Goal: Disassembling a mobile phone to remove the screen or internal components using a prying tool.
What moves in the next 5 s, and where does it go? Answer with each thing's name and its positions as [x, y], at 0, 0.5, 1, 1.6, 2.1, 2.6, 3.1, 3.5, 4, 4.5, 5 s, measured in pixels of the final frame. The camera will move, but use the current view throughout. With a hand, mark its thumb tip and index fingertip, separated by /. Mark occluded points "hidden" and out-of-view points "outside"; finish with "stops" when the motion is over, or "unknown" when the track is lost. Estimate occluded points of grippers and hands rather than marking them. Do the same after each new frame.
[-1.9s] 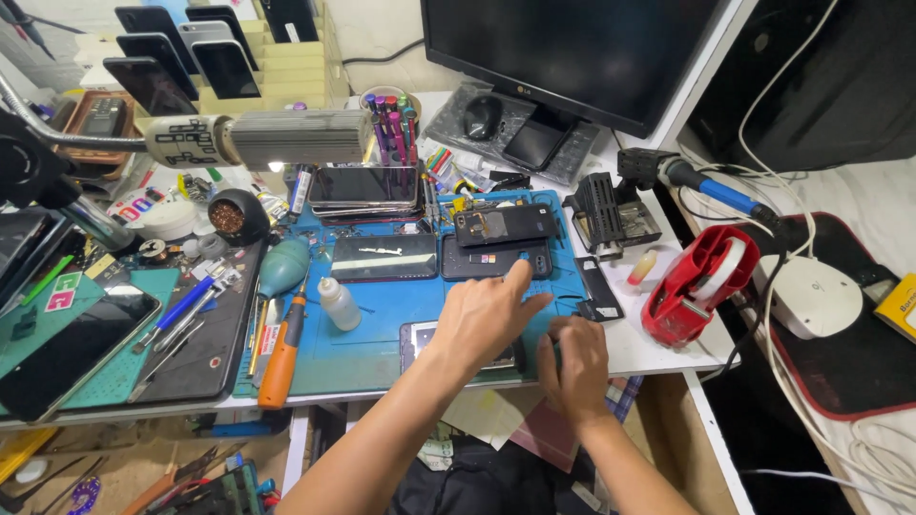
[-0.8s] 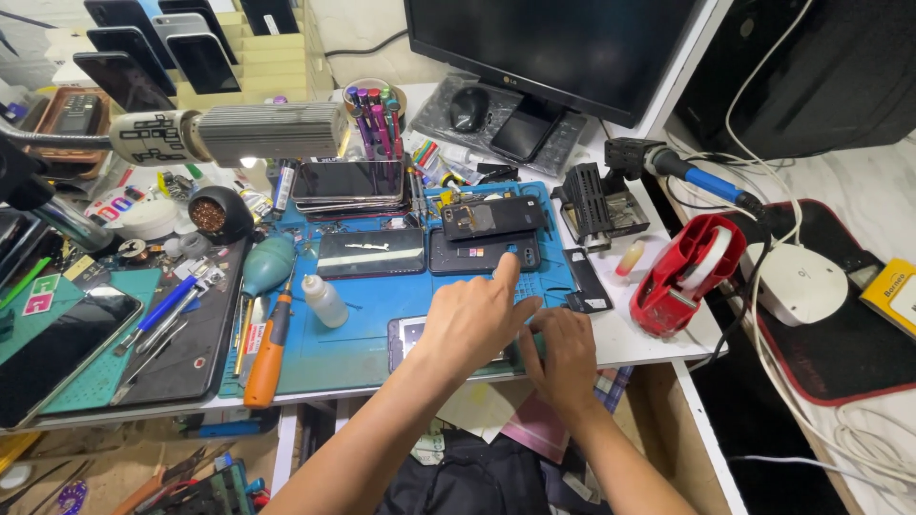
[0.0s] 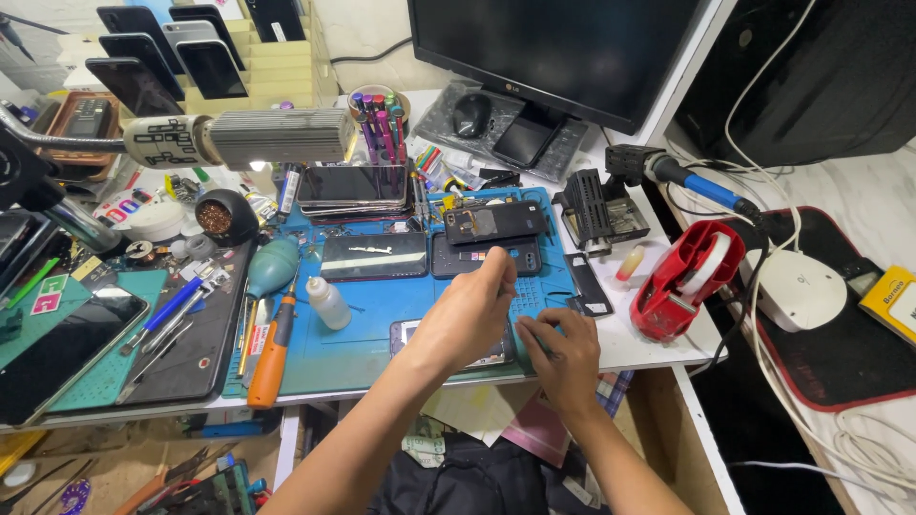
small precision screwdriver: [505, 290] [504, 291] [496, 310] [551, 438] [531, 445] [523, 426] [450, 311] [483, 290] [492, 289] [485, 286] [496, 289]
left hand: [500, 299]/[510, 282] [501, 302]/[511, 285] [501, 311]/[504, 299] [524, 491]/[544, 451] [503, 486]/[538, 437] [510, 471]/[520, 432] [465, 321]/[459, 296] [487, 295]/[492, 274] [488, 293]/[498, 281] [490, 291]/[494, 277] [497, 295]/[503, 284]
right hand: [519, 322]/[523, 319] [515, 324]/[521, 322] [517, 321]/[520, 320] [507, 304]/[510, 298] [448, 250]/[452, 248] [524, 302]/[517, 286] [517, 354]/[500, 339] [520, 361]/[505, 349] stops

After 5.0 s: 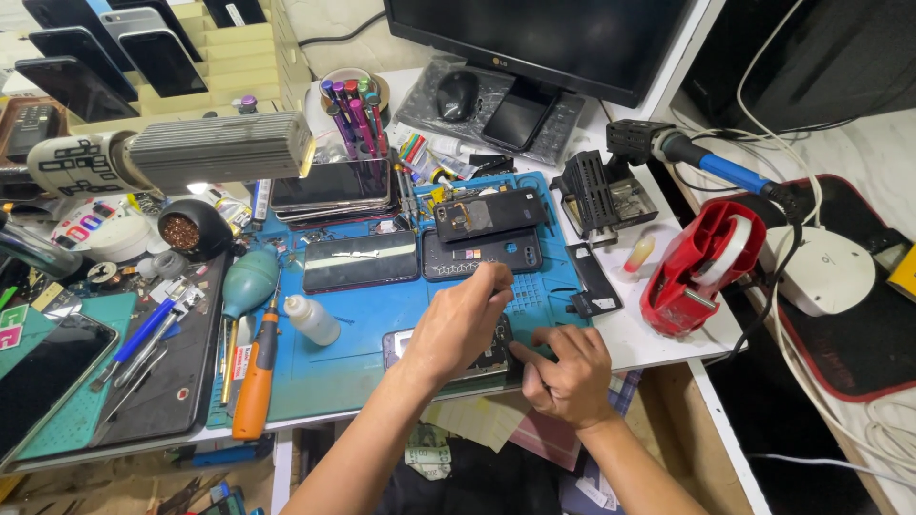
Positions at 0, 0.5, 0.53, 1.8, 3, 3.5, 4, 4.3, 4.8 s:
small precision screwdriver: [499, 290] [520, 295] [523, 297] [525, 278] [519, 284] [523, 283] [526, 283] [527, 282] [562, 284]
left hand: [502, 296]/[507, 284] [516, 303]/[521, 288] [512, 311]/[526, 292] [537, 286]/[518, 274] [513, 296]/[518, 286] [527, 290]/[507, 278] [510, 295]/[504, 293] [533, 295]/[522, 286] [507, 300]/[521, 304]

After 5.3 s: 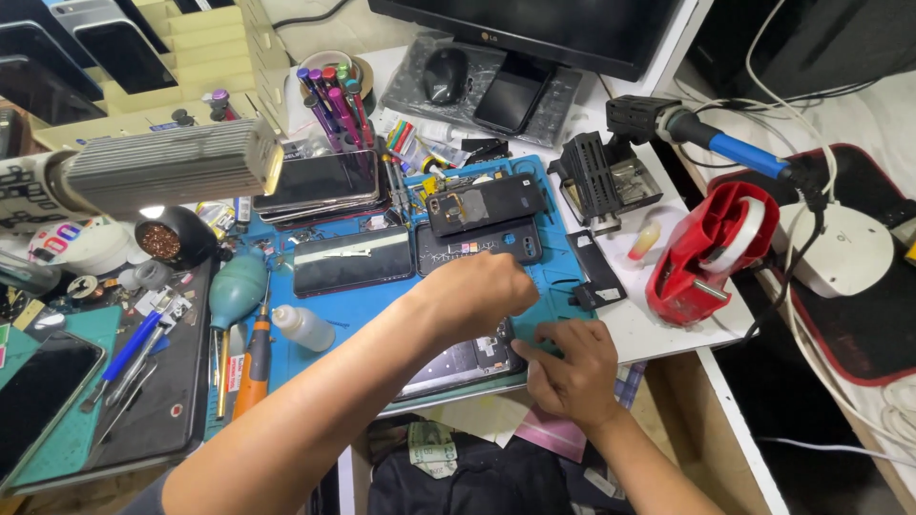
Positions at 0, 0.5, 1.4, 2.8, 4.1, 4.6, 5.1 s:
left hand: [494, 301]/[506, 312] [495, 298]/[507, 309] [550, 264]/[527, 274] [530, 311]/[527, 279] [558, 486]/[568, 454] unknown
right hand: [530, 361]/[519, 354] [534, 356]/[511, 345] [531, 363]/[517, 350] [532, 361]/[510, 353] [541, 320]/[544, 327] [481, 268]/[487, 265] [480, 249]/[470, 227]

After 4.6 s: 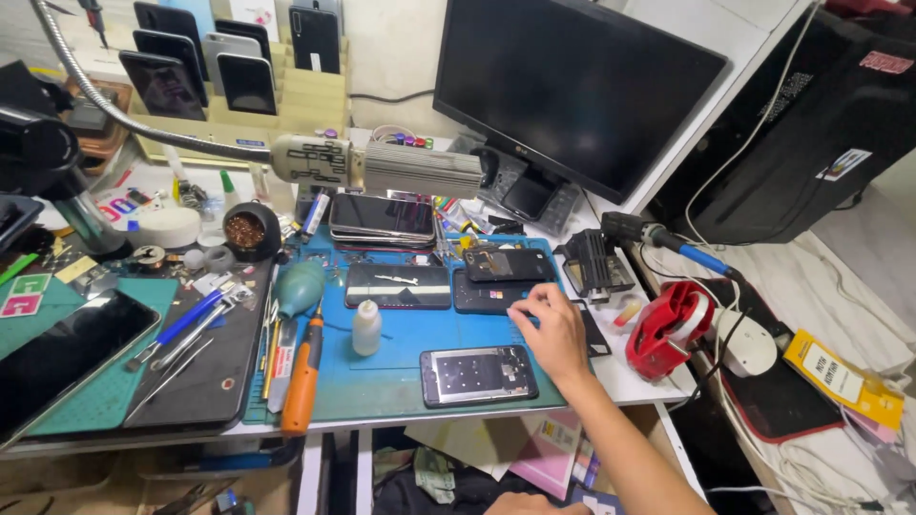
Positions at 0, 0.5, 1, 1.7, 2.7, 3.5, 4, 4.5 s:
small precision screwdriver: hidden hidden hidden [516, 321] [518, 347] [518, 350] [528, 350] [527, 354]
right hand: [513, 313]/[517, 311] [522, 295]/[511, 279] [558, 366]/[548, 348] [567, 368]/[553, 361] [558, 370]/[548, 365] stops

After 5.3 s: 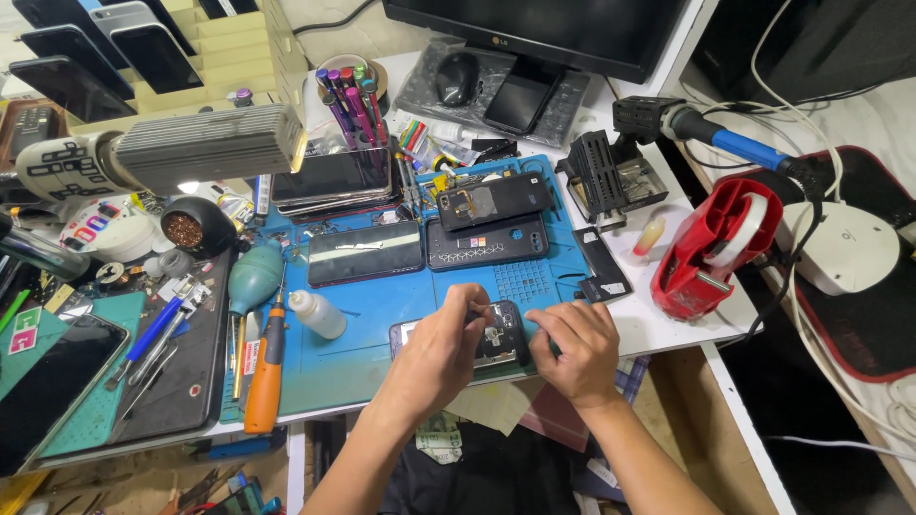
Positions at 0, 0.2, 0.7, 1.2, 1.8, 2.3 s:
left hand: [476, 325]/[489, 307] [474, 322]/[487, 305] [493, 326]/[504, 306] [506, 301]/[469, 302] [507, 323]/[482, 308] [506, 330]/[476, 306]

